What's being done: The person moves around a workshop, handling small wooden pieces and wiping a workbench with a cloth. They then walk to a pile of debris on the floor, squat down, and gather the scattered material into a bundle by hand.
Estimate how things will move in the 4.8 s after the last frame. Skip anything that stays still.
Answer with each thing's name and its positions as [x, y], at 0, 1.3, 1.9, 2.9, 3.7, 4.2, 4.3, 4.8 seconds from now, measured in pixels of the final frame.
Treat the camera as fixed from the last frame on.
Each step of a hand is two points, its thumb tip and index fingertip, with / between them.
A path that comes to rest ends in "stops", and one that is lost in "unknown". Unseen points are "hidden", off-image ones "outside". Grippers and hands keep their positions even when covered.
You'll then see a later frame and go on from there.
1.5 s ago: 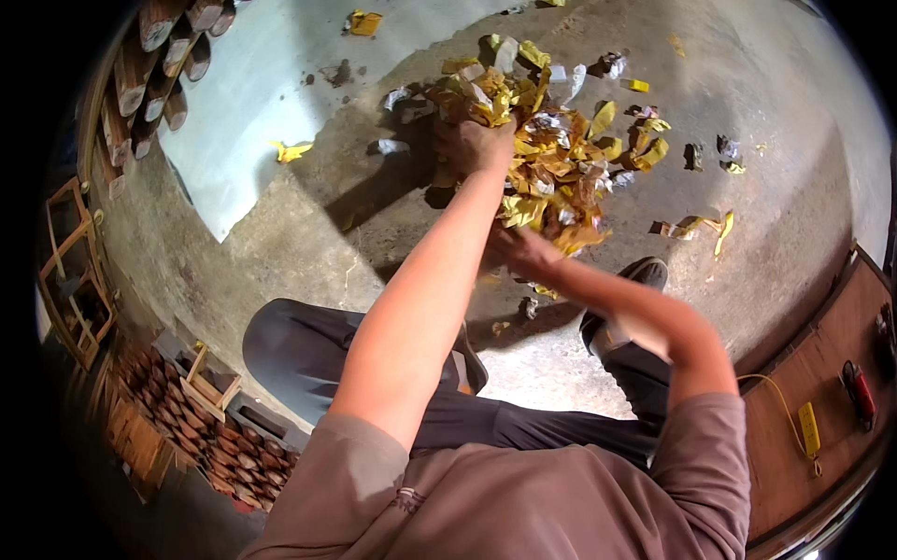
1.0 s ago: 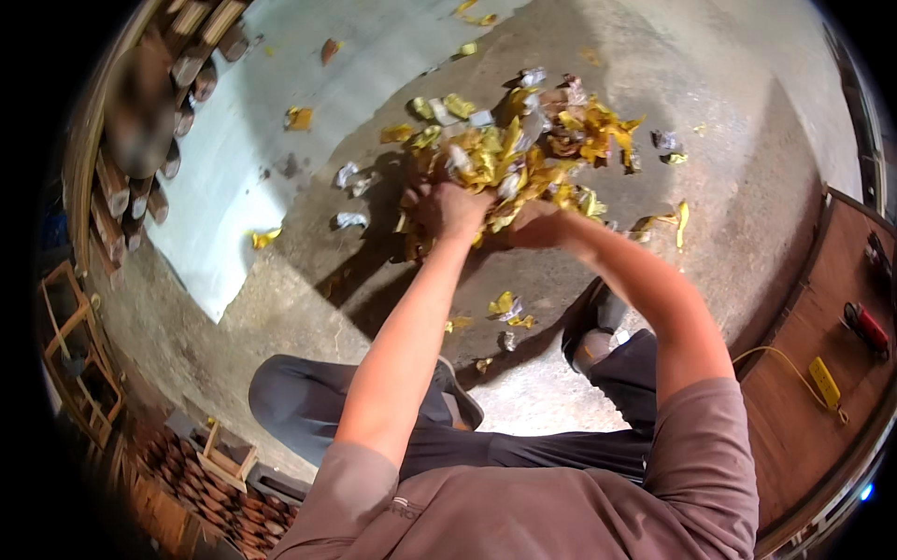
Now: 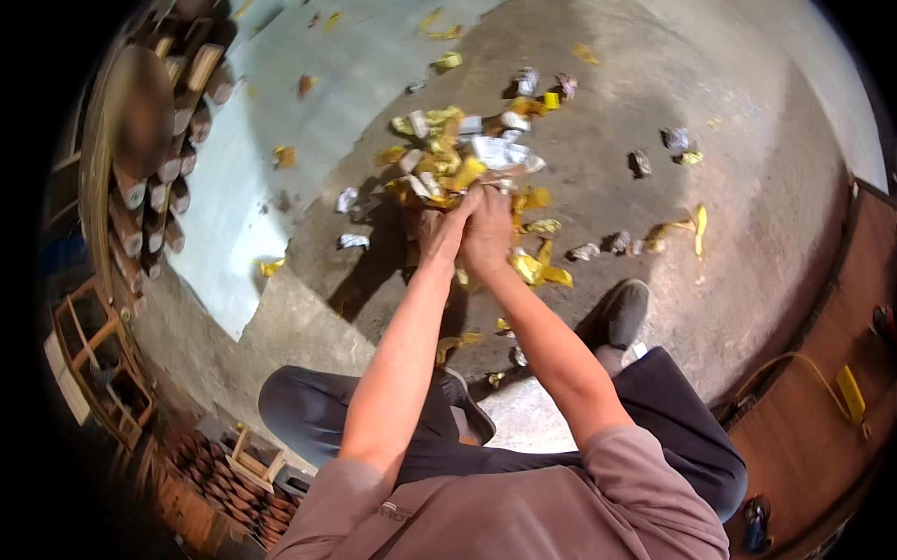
bundle of yellow and white tape and paper scraps: [465, 179] [488, 206] [494, 202] [489, 205] [481, 198] [465, 192] [451, 192] [457, 189]
left hand: [474, 200]/[448, 186] [454, 194]/[407, 200] [449, 190]/[415, 195] [458, 191]/[403, 195] [463, 190]/[408, 206] [458, 193]/[418, 183] [456, 191]/[418, 180] [472, 196]/[448, 194]
right hand: [462, 210]/[469, 190] [441, 369]/[429, 360] [518, 362]/[503, 346] [487, 398]/[484, 386] [569, 236]/[559, 225] [522, 188]/[544, 158] [490, 191]/[501, 163] [490, 209]/[491, 166]

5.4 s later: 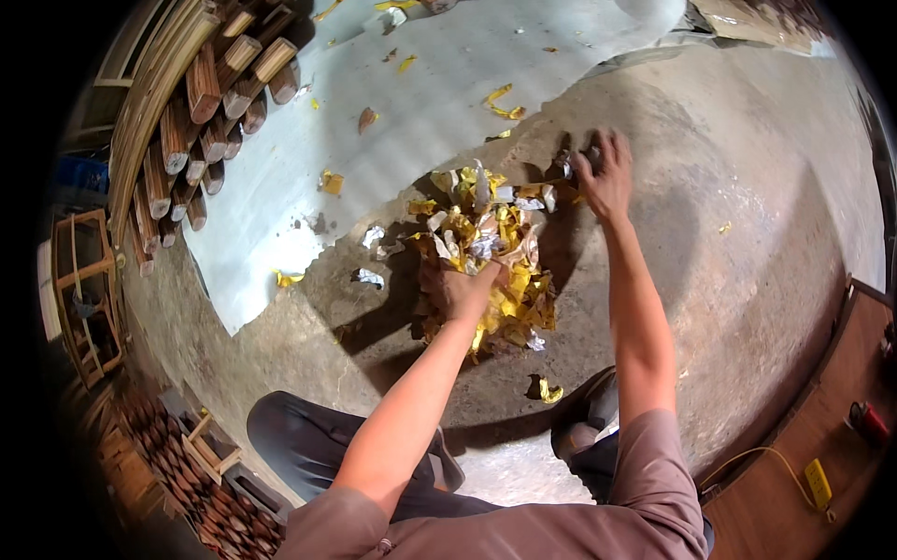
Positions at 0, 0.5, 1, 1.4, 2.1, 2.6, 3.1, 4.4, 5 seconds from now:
bundle of yellow and white tape and paper scraps: [484, 255] [488, 263] [486, 271] [456, 269] hidden hidden hidden hidden hidden
left hand: [495, 265]/[446, 243] [492, 273]/[446, 245] [494, 266]/[450, 245] [458, 267]/[438, 249] unknown
right hand: [578, 158]/[601, 131] [484, 178]/[470, 162] [533, 224]/[528, 199] [467, 280]/[484, 258] unknown

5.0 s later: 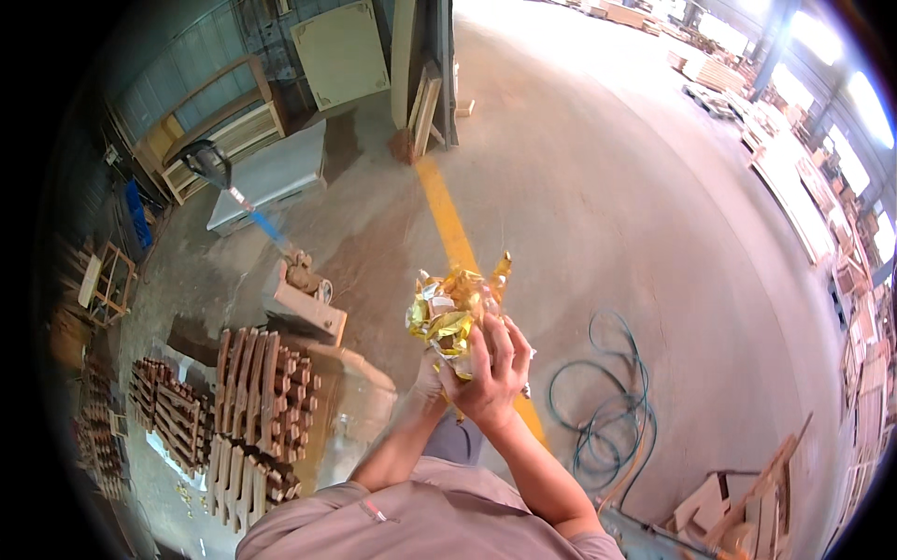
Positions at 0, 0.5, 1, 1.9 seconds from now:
bundle of yellow and white tape and paper scraps: [455, 312] [518, 100] [520, 43] [502, 19]
left hand: [444, 333]/[472, 311] [517, 113]/[528, 113] [521, 50]/[524, 54] [504, 22]/[505, 25]
right hand: [454, 354]/[477, 326] [521, 114]/[534, 94] [527, 48]/[532, 35] [507, 19]/[509, 13]

